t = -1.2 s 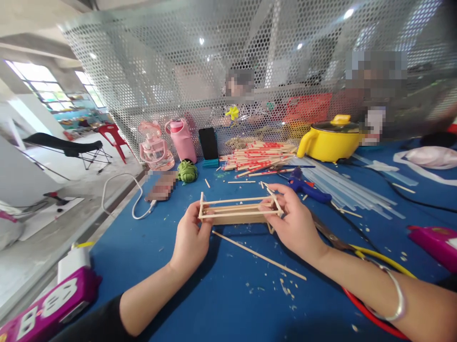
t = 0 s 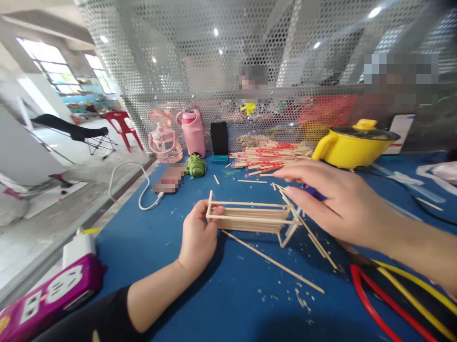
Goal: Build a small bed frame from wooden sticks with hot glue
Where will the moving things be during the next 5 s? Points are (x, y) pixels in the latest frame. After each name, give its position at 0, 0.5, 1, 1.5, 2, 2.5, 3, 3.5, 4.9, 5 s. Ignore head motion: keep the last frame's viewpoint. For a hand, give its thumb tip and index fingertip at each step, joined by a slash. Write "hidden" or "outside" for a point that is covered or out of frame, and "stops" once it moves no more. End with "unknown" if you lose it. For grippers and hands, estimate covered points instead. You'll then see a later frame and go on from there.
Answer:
wooden stick bed frame: (253, 219) (247, 219) (248, 219) (248, 220) (248, 221) (247, 221) (246, 221) (247, 221) (246, 226) (244, 229)
left hand: (220, 207)/(219, 211) (221, 210)/(220, 211) (222, 210)/(220, 213) (223, 211)/(220, 212) (223, 211)/(220, 212) (222, 211)/(221, 214) (221, 210)/(221, 213) (220, 209)/(221, 211) (223, 205)/(227, 203) (224, 205)/(225, 206)
right hand: (288, 197)/(273, 183) (250, 210)/(254, 220) (250, 210)/(256, 218) (257, 202)/(256, 202) (280, 213)/(278, 216) (277, 211)/(282, 215) (273, 213)/(278, 218) (267, 215)/(276, 219) (271, 218)/(272, 210) (270, 222)/(272, 213)

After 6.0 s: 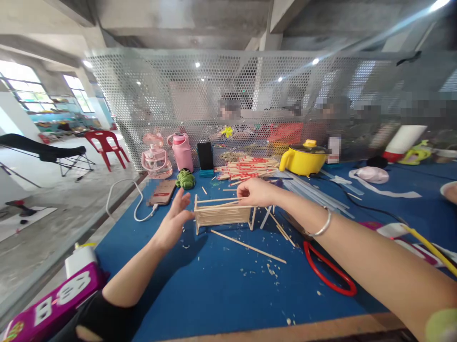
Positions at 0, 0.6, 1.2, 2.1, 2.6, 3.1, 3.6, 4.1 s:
thin wooden stick: (220, 205) (226, 204) (223, 205) (271, 220) (251, 224) (250, 223) (251, 228) (251, 231)
blue hot glue gun: (281, 184) (281, 184) (281, 184) (291, 183) (294, 182) (371, 234) (361, 257) (360, 259)
left hand: (192, 208)/(184, 185) (240, 192)/(236, 200) (214, 185)/(210, 188) (271, 230)/(276, 237) (252, 226)/(255, 226) (251, 227)/(255, 227) (253, 229)/(258, 230) (255, 230)/(260, 231)
right hand: (241, 204)/(243, 203) (239, 206)/(245, 201) (239, 188)/(243, 197) (285, 195)/(277, 189) (292, 186)/(294, 183) (367, 252)/(367, 284) (360, 277)/(371, 312) (361, 276)/(374, 312)

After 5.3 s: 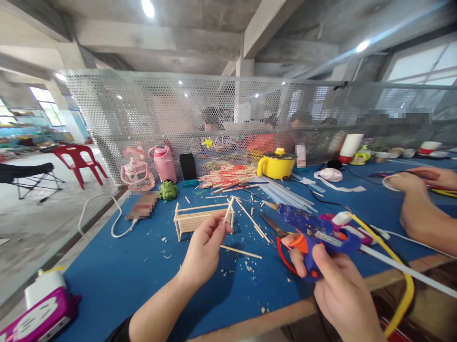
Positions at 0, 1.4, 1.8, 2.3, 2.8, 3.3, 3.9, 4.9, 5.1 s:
thin wooden stick: (226, 215) (235, 221) (222, 226) (197, 206) (200, 208) (206, 209) (222, 225) (196, 211) (192, 204)
blue hot glue gun: (318, 234) (299, 228) (302, 228) (284, 253) (279, 246) (286, 236) (279, 227) (262, 224) (270, 241)
left hand: (227, 221)/(231, 215) (238, 229)/(240, 230) (223, 218)/(227, 219) (190, 201)/(192, 201) (192, 203)/(195, 202) (201, 204)/(205, 200) (222, 221)/(219, 237) (212, 210)/(214, 213) (196, 203)/(200, 201)
right hand: (314, 243)/(300, 265) (296, 236)/(285, 254) (294, 230)/(280, 242) (280, 267)/(269, 262) (276, 261)/(265, 254) (276, 247)/(266, 249) (256, 233)/(255, 234) (251, 233)/(243, 241) (270, 251)/(253, 251)

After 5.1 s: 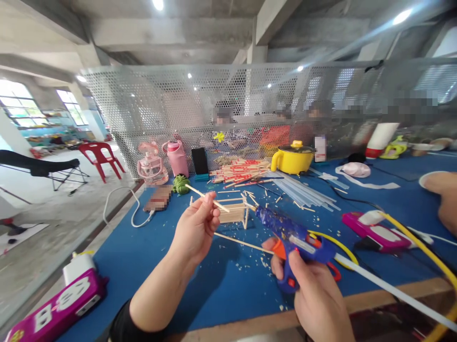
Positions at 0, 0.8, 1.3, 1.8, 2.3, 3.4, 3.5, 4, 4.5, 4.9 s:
thin wooden stick: (207, 198) (218, 204) (218, 205) (213, 201) (224, 209) (224, 161) (218, 172) (216, 194) (221, 195) (221, 198)
blue hot glue gun: (294, 238) (291, 247) (291, 247) (313, 232) (279, 184) (265, 193) stops
left hand: (211, 197)/(215, 195) (214, 200)/(217, 200) (215, 199)/(217, 199) (217, 200)/(219, 199) (232, 210)/(233, 208) (186, 193)/(187, 190) (181, 200)/(179, 196) (201, 212)/(202, 213) stops
right hand: (292, 249)/(271, 248) (287, 264)/(269, 260) (289, 262)/(272, 267) (302, 238)/(294, 226) (286, 190)/(279, 175) (221, 168)/(221, 169) (217, 173)/(216, 174) (220, 196)/(219, 198) (223, 196)/(222, 199) (223, 198)/(223, 202)

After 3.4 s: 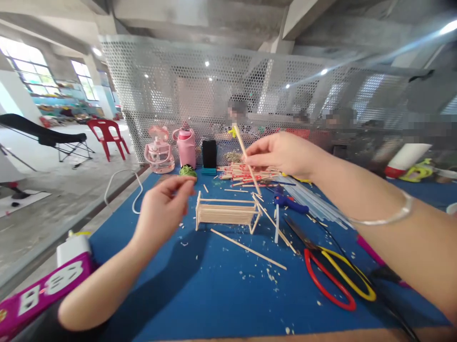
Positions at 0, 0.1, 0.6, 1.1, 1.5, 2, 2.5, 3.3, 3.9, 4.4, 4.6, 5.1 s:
thin wooden stick: (247, 160) (236, 171) (229, 194) (233, 196) (232, 198) (228, 192) (236, 193) (227, 201) (225, 202) (225, 204) (227, 202) (229, 202)
left hand: (199, 189)/(198, 185) (190, 194)/(187, 189) (208, 210)/(208, 211) (209, 210)/(207, 215) (207, 209)/(208, 213) (207, 209)/(208, 214) (207, 210)/(206, 216) (207, 210)/(209, 213) (205, 211)/(210, 210) (190, 202)/(196, 191) (215, 192)/(219, 171) (224, 205)/(230, 196)
right hand: (242, 167)/(241, 168) (235, 172)/(233, 173) (233, 197)/(231, 198) (236, 198)/(233, 201) (235, 199)/(234, 204) (231, 193)/(231, 197) (238, 194)/(236, 198) (234, 201)/(227, 204) (235, 200)/(237, 207) (234, 202)/(232, 206) (234, 203)/(231, 208) (236, 204)/(229, 200)

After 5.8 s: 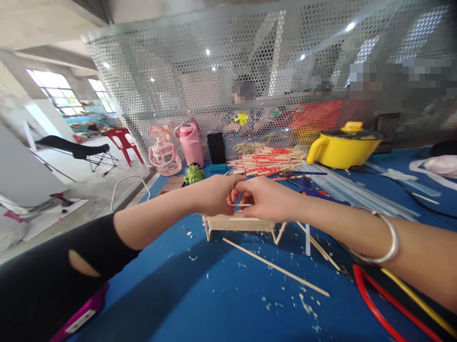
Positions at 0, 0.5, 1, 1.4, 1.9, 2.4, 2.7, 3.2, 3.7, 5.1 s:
left hand: (232, 210)/(250, 187) (232, 207)/(243, 183) (235, 206)/(240, 199) (244, 207)/(235, 214) (239, 209)/(240, 208) (226, 208)/(240, 198) (223, 211)/(236, 193) (218, 208)/(236, 197) (196, 190)/(198, 184) (216, 218)/(210, 207)
right hand: (244, 213)/(234, 206) (301, 197)/(285, 185) (272, 228)/(263, 215) (273, 230)/(265, 219) (272, 230)/(261, 217) (272, 230)/(262, 216) (272, 229)/(264, 219) (272, 230)/(264, 219) (280, 227)/(266, 210) (283, 218)/(276, 202)

